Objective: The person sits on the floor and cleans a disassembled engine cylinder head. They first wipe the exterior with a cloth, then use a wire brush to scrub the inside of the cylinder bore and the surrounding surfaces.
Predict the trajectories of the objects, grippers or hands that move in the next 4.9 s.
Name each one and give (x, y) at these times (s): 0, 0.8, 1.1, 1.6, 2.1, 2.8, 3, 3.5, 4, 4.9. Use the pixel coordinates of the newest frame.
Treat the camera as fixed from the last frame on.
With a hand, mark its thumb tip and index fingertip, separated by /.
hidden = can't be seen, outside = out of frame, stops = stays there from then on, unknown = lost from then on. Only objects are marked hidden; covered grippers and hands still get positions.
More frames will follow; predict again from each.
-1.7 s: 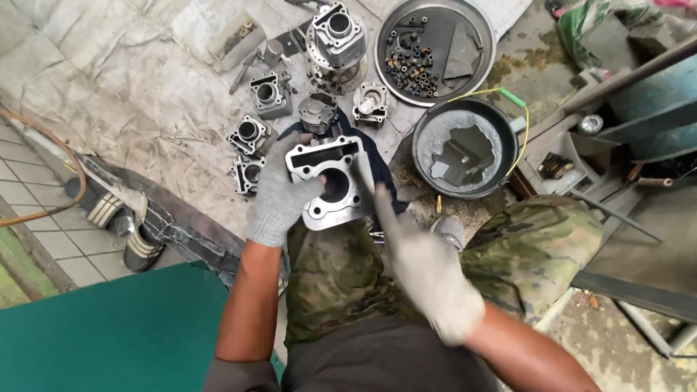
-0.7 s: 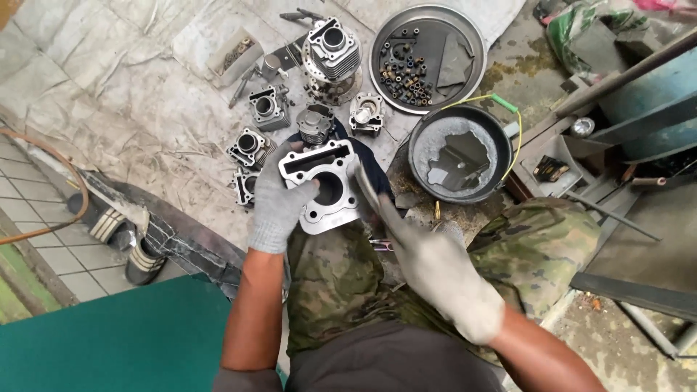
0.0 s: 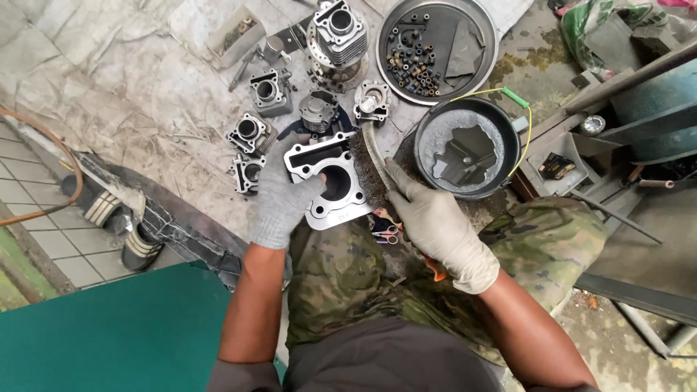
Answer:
wire brush with orange handle: (382, 175) (375, 173) (390, 180) (379, 217) (388, 205) (355, 239) (337, 219) (335, 235) (375, 198) (372, 193)
left hand: (320, 183)/(309, 138) (313, 154)/(307, 140) (313, 155)/(307, 143) (308, 157)/(300, 144) (296, 155)/(304, 152) (299, 153)/(305, 149) (307, 157)/(307, 149) (307, 152)/(303, 146) (308, 153)/(304, 148) (300, 161)/(297, 153)
right hand: (384, 204)/(380, 187) (401, 209)/(384, 171) (407, 220)/(394, 179) (411, 251)/(393, 213) (411, 244)/(401, 207) (391, 276)/(372, 240) (378, 258)/(353, 225) (386, 266)/(347, 233) (404, 247)/(380, 207) (403, 230)/(372, 196)

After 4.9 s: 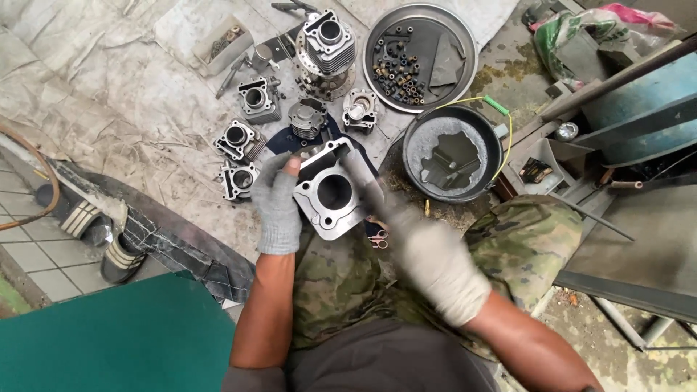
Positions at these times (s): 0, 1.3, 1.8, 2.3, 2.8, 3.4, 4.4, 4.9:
silver finned engine cylinder block: (333, 188) (328, 183) (332, 187) (329, 186) (325, 193) (292, 185) (308, 185) (323, 185)
wire brush with orange handle: (369, 194) (386, 213) (356, 249) (431, 195) (388, 202) (393, 207) (370, 211) (404, 204)
left hand: (297, 163)/(293, 157) (283, 161)/(287, 157) (289, 163)/(288, 158) (286, 160)/(293, 161) (312, 196)/(284, 168) (309, 193)/(274, 162) (273, 180)/(265, 169) (313, 171)/(310, 134)
right hand: (399, 230)/(370, 196) (411, 261)/(392, 228) (396, 273)/(376, 243) (427, 236)/(428, 206) (395, 226)/(396, 202) (396, 230)/(393, 212) (380, 245)/(376, 214) (416, 239)/(404, 223)

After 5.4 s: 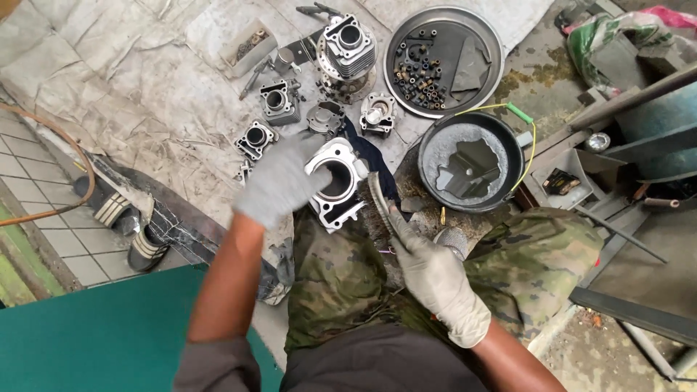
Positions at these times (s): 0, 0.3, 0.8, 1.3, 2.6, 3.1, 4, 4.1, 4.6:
wire brush with orange handle: (386, 216) (399, 219) (387, 205) (382, 207) (357, 145) (360, 159) (373, 178) (378, 197) (374, 170)
left hand: (324, 180)/(327, 150) (315, 175)/(328, 148) (344, 214)/(305, 152) (335, 205)/(317, 166) (330, 205)/(310, 169) (333, 204)/(314, 170) (332, 204)/(309, 173) stops
right hand: (398, 248)/(394, 221) (409, 250)/(405, 219) (400, 239)/(396, 206) (397, 248)/(387, 204) (370, 187)/(363, 149) (383, 200)/(365, 155) (387, 219)/(379, 173) (396, 231)/(384, 189) (389, 207)/(382, 168)

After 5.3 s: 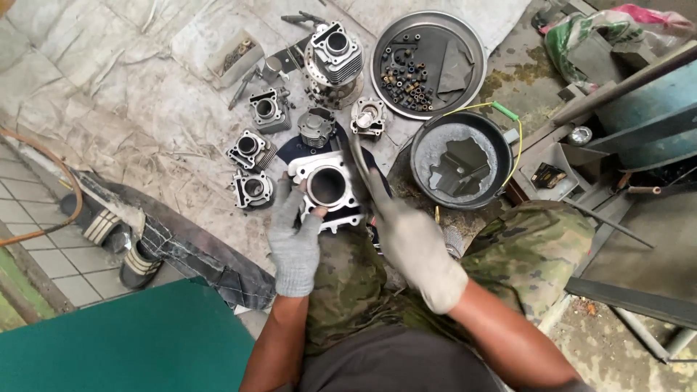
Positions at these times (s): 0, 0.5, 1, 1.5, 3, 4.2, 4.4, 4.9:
silver finned engine cylinder block: (327, 191) (333, 190) (332, 189) (330, 188) (322, 194) (321, 194) (320, 194) (312, 192)
wire brush with orange handle: (367, 180) (369, 171) (363, 147) (359, 151) (374, 196) (369, 178) (365, 176) (384, 187)
left hand: (326, 208)/(303, 180) (330, 208)/(310, 181) (327, 206)/(306, 179) (324, 205)/(304, 178) (337, 234)/(274, 159) (335, 232)/(270, 158) (333, 231)/(270, 158) (307, 207)/(273, 176)
right hand: (374, 207)/(369, 166) (380, 205)/(374, 166) (372, 190)/(366, 152) (370, 188)/(363, 154) (383, 226)/(379, 191) (379, 205)/(369, 171) (379, 210)/(370, 171) (392, 217)/(385, 186)

